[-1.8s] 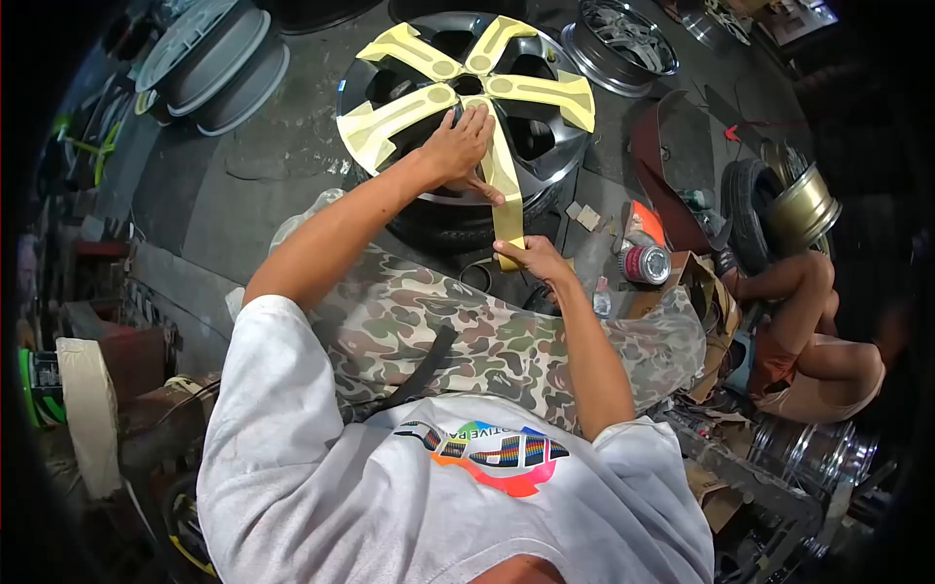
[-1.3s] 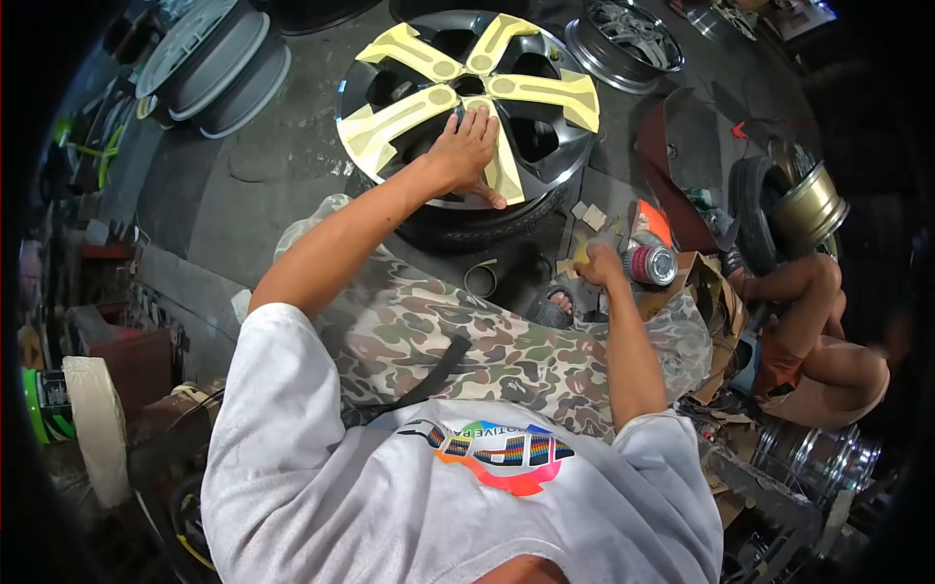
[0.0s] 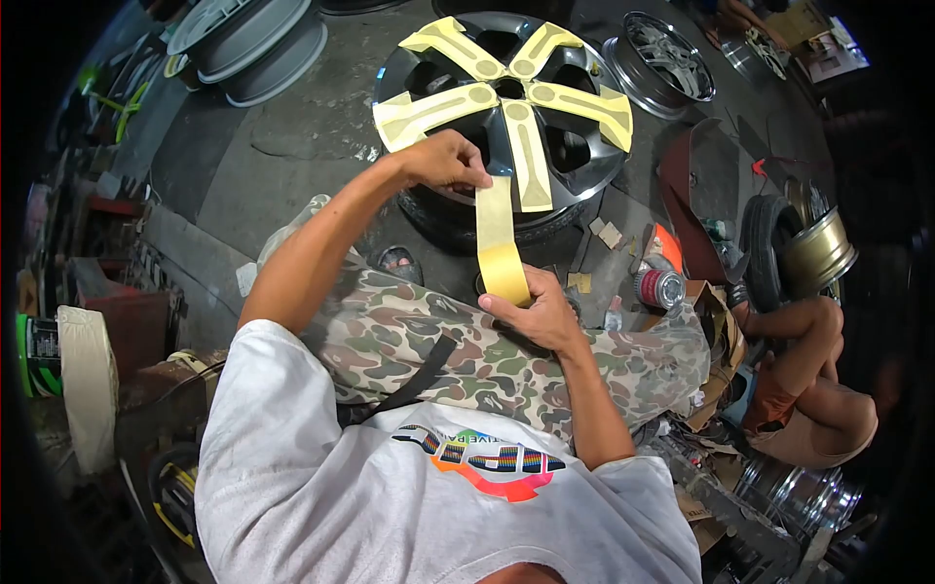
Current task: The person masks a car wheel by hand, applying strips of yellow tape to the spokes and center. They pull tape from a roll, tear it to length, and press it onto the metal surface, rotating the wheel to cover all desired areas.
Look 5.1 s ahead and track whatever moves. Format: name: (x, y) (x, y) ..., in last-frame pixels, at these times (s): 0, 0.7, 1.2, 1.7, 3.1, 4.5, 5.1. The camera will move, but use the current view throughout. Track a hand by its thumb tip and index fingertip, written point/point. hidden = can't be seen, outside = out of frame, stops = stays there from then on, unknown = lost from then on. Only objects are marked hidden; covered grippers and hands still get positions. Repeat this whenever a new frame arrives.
wide yellow masking tape roll: (504, 279) (512, 279) (508, 278) (498, 281) (498, 270) (548, 278) (539, 253)
left hand: (494, 192)/(476, 192) (505, 164)/(491, 167) (508, 170)/(489, 170) (500, 167)/(483, 169) (522, 167)/(478, 168) (473, 213)/(450, 170) (542, 213)/(524, 216)
right hand: (483, 301)/(492, 293) (494, 270)/(496, 280) (489, 270)/(492, 277) (476, 275)/(481, 286) (480, 258)/(484, 277) (530, 281)/(543, 290) (519, 276)/(527, 263)

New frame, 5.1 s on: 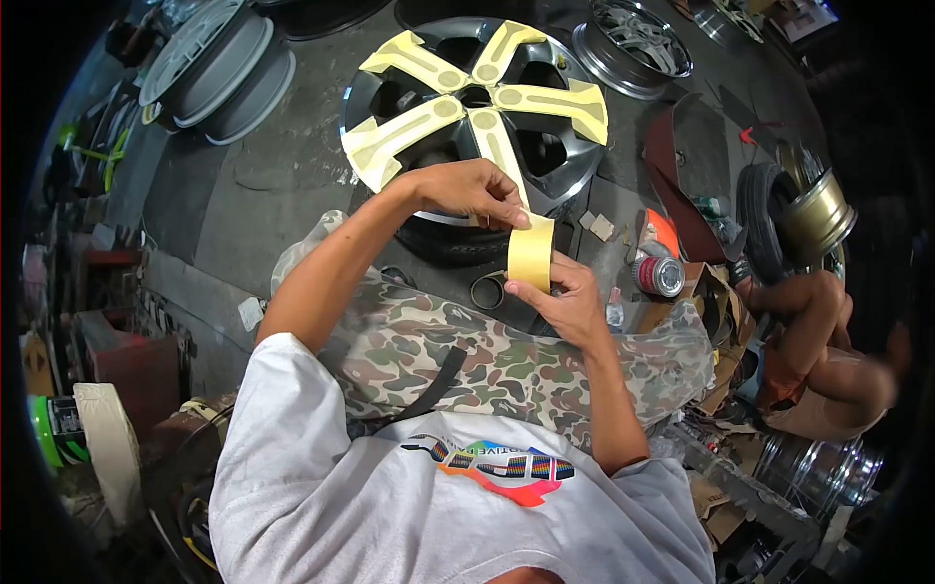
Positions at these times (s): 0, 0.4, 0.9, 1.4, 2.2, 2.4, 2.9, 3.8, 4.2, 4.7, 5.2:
wide yellow masking tape roll: (529, 263) (554, 263) (569, 248) (567, 249) (566, 257) (560, 257) (556, 257) (551, 273) (547, 281) stops
narrow yellow tape roll with red core: (488, 291) (488, 291) (488, 291) (488, 291) (488, 291) (488, 291) (488, 291) (488, 291) (491, 288) (482, 280) (512, 270)
left hand: (527, 224)/(510, 228) (517, 187)/(503, 187) (526, 180)/(516, 172) (507, 164)/(490, 160) (520, 200)/(527, 163) (529, 210)/(535, 173) (537, 216)/(524, 135) (520, 215)/(520, 125) (486, 150)/(458, 87) (474, 118)/(447, 123) (528, 195)/(500, 224)
right hand: (511, 289)/(518, 274) (534, 275)/(535, 274) (550, 251)/(554, 256) (547, 251)/(554, 259) (545, 245)/(551, 259) (538, 246)/(544, 258) (537, 250)/(541, 260) (533, 293)/(545, 282) (486, 303)/(494, 294) (489, 304)/(491, 292) (525, 316)/(526, 296)

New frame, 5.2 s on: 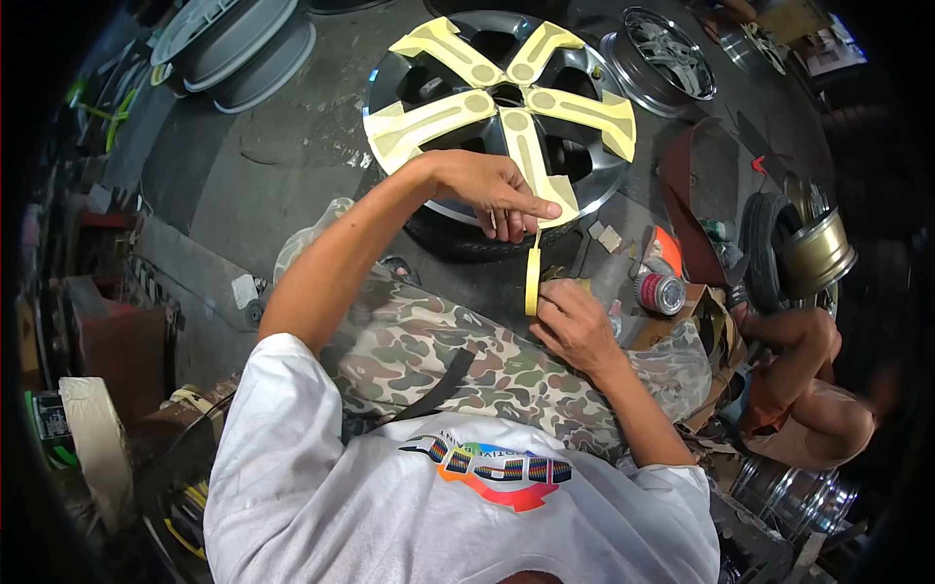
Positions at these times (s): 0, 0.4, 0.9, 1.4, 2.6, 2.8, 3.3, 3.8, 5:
narrow yellow tape roll with red core: (533, 282) (541, 282) (541, 274) (539, 314) (550, 326) (547, 328) (584, 260) (570, 298) (622, 255)
left hand: (560, 209)/(523, 232) (553, 233)/(538, 237) (550, 183)/(531, 187) (532, 155)/(516, 162) (550, 198)/(536, 192) (543, 219)/(531, 199) (541, 227)/(535, 193) (570, 246)/(560, 228) (569, 246)/(565, 244)
right hand: (537, 327)/(541, 309) (540, 326)/(545, 309) (535, 302)/(545, 303) (543, 293)/(542, 319) (552, 313)/(547, 326) (544, 310)/(539, 322) (561, 261)/(565, 267) (555, 317)/(559, 319) (587, 268)/(596, 266)

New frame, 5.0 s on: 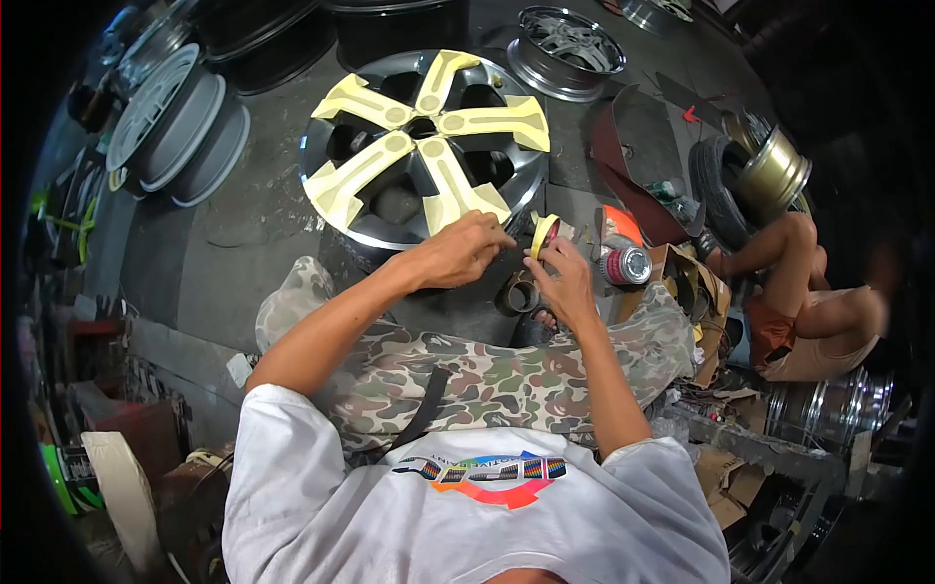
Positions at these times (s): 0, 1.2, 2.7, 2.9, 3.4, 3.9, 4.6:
narrow yellow tape roll with red core: (545, 238) (517, 265) (456, 238) (456, 237) (437, 236) (473, 257) (474, 245)
left hand: (502, 247)/(501, 246) (520, 224)/(519, 239) (420, 150)/(413, 148) (416, 148)/(406, 142) (418, 146)/(377, 104) (435, 180)/(399, 113) (447, 202)/(417, 131)
right hand: (531, 263)/(539, 258) (523, 300)/(523, 291) (449, 231)/(454, 253) (449, 233)/(456, 255) (425, 245)/(436, 259) (464, 252)/(473, 273) (468, 240)/(480, 251)

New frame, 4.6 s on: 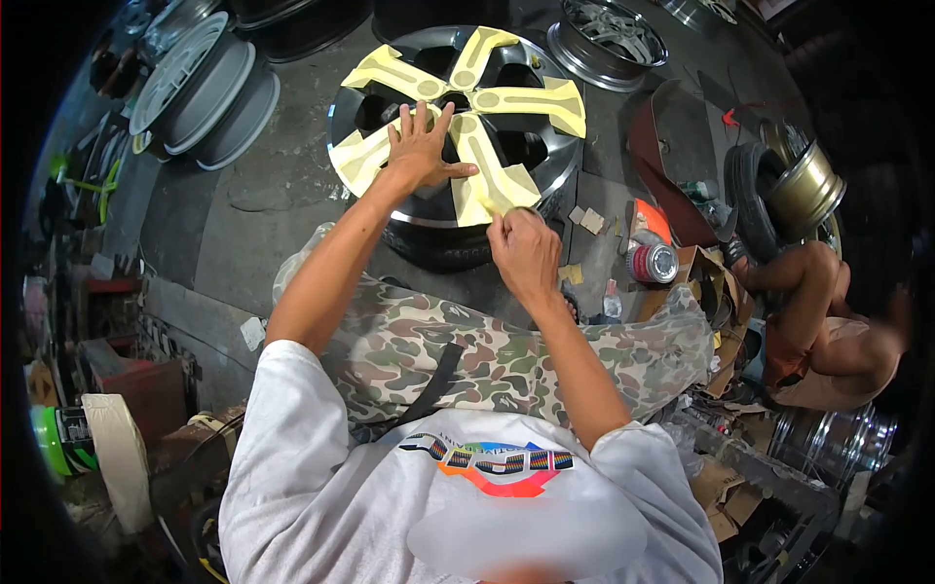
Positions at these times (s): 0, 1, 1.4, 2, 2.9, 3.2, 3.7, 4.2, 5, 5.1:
narrow yellow tape roll with red core: (500, 223) (674, 320) (705, 340) (693, 295) (622, 135) (571, 130) (589, 145) (600, 143) (596, 140) (589, 142)
left hand: (476, 178)/(450, 105) (523, 128)/(515, 96) (522, 131)/(517, 102) (501, 109)/(494, 87) (558, 135)/(556, 126) (551, 153)/(541, 141) (554, 147)/(557, 121) (573, 147)/(569, 137) (583, 174)/(574, 125) (578, 175)/(573, 140)
right hand: (494, 217)/(505, 230) (603, 318)/(606, 323) (703, 333)/(701, 338) (685, 339)/(687, 343) (631, 173)/(633, 157) (579, 176)/(579, 158) (572, 174)/(585, 166) stops

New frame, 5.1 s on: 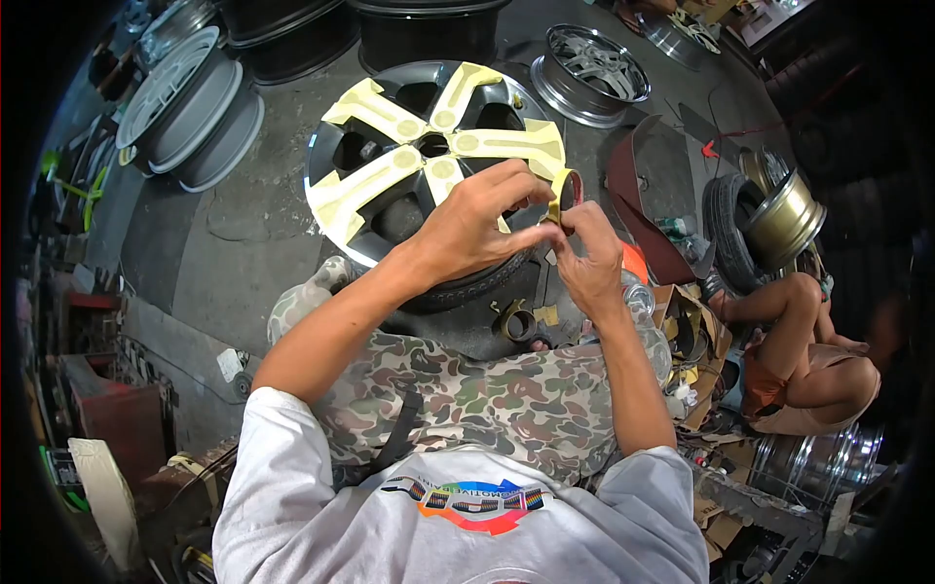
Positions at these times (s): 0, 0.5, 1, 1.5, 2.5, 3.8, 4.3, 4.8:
narrow yellow tape roll with red core: (564, 199) (579, 208) (529, 238) (490, 276) (493, 295) (452, 350) (488, 311) (564, 174)
left hand: (551, 234)/(548, 199) (542, 261)/(553, 252) (449, 120)/(439, 120) (452, 154)/(449, 150) (462, 181)/(425, 185) (481, 224)/(439, 211) (474, 247)/(437, 270) (365, 193)/(344, 219)
right hand: (549, 227)/(562, 225) (560, 215)/(571, 213) (531, 247)/(534, 263) (488, 292)/(492, 305) (491, 299)/(500, 322) (436, 360)/(446, 372) (469, 344)/(471, 331) (541, 184)/(550, 183)

